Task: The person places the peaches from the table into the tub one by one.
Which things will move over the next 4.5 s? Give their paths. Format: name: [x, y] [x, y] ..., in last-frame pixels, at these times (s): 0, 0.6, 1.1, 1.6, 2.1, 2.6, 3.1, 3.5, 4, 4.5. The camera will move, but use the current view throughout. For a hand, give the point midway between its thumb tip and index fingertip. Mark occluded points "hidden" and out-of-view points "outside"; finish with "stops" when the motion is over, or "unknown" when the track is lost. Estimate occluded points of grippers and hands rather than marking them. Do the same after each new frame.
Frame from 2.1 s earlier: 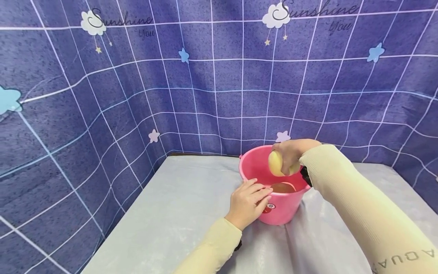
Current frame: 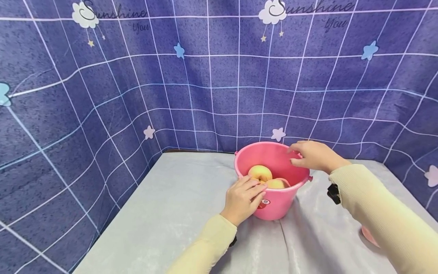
pink peach: [372, 236] [372, 236] [372, 236] [372, 236] [372, 236] [372, 236] [372, 236] [387, 233] [378, 231] [378, 230]
right hand: [285, 158] [293, 164] [300, 169] [312, 176] [328, 188] [344, 204] [363, 213] [362, 221] [355, 226] [355, 224]

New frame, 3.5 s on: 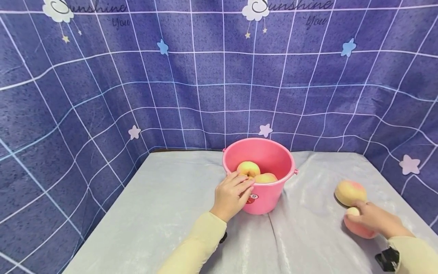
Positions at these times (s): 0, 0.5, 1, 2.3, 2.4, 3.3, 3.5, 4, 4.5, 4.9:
pink peach: [361, 222] [354, 222] [354, 220] [343, 187] [341, 185] [336, 176] [338, 176] [334, 170] [328, 167] [320, 163]
right hand: [344, 211] [338, 216] [338, 215] [329, 186] [328, 184] [326, 175] [323, 174] [318, 171] [315, 168] [308, 165]

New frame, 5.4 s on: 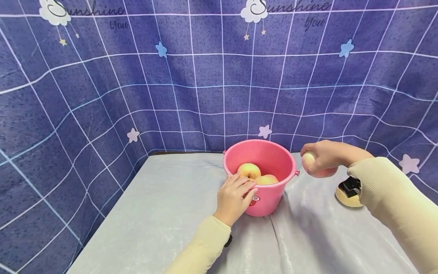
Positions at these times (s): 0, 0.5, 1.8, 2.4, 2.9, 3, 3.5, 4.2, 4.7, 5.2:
pink peach: [318, 164] [312, 162] [293, 158] [280, 158] [271, 157] [269, 158] [267, 158] [262, 155] [263, 156] [267, 166]
right hand: [301, 164] [293, 163] [278, 160] [265, 160] [256, 159] [255, 160] [253, 163] [249, 160] [251, 159] [252, 156]

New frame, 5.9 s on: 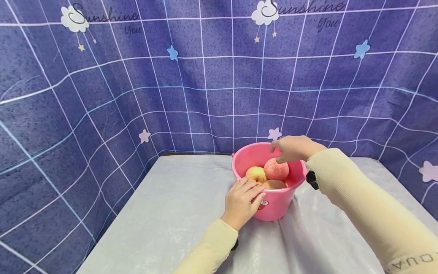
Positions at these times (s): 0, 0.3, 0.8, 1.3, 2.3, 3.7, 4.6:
yellow peach with a pink blush: [368, 199] [368, 199] [368, 199] [368, 199] [368, 199] [363, 206] [360, 202]
right hand: [270, 158] [278, 160] [298, 167] [306, 171] [324, 185] [354, 198] [354, 201]

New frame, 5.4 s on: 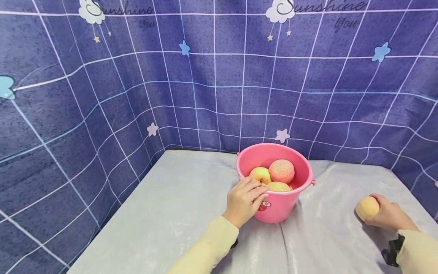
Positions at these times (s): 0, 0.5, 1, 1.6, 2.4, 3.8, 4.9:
yellow peach with a pink blush: [370, 209] [370, 203] [377, 199] [375, 191] [371, 192] [362, 182] [353, 173]
right hand: [364, 209] [363, 202] [369, 200] [367, 193] [363, 192] [355, 183] [346, 174]

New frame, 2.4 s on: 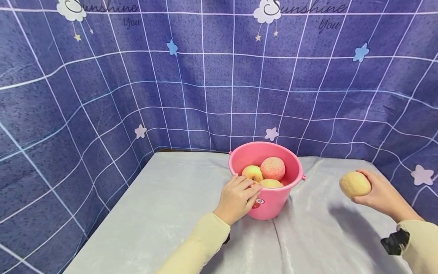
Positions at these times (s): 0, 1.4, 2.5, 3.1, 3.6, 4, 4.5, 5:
yellow peach with a pink blush: [356, 185] [347, 176] [340, 168] [330, 160] [318, 159] [304, 157] [284, 159] [269, 159]
right hand: [348, 186] [341, 177] [333, 169] [323, 162] [312, 161] [298, 159] [278, 161] [264, 160]

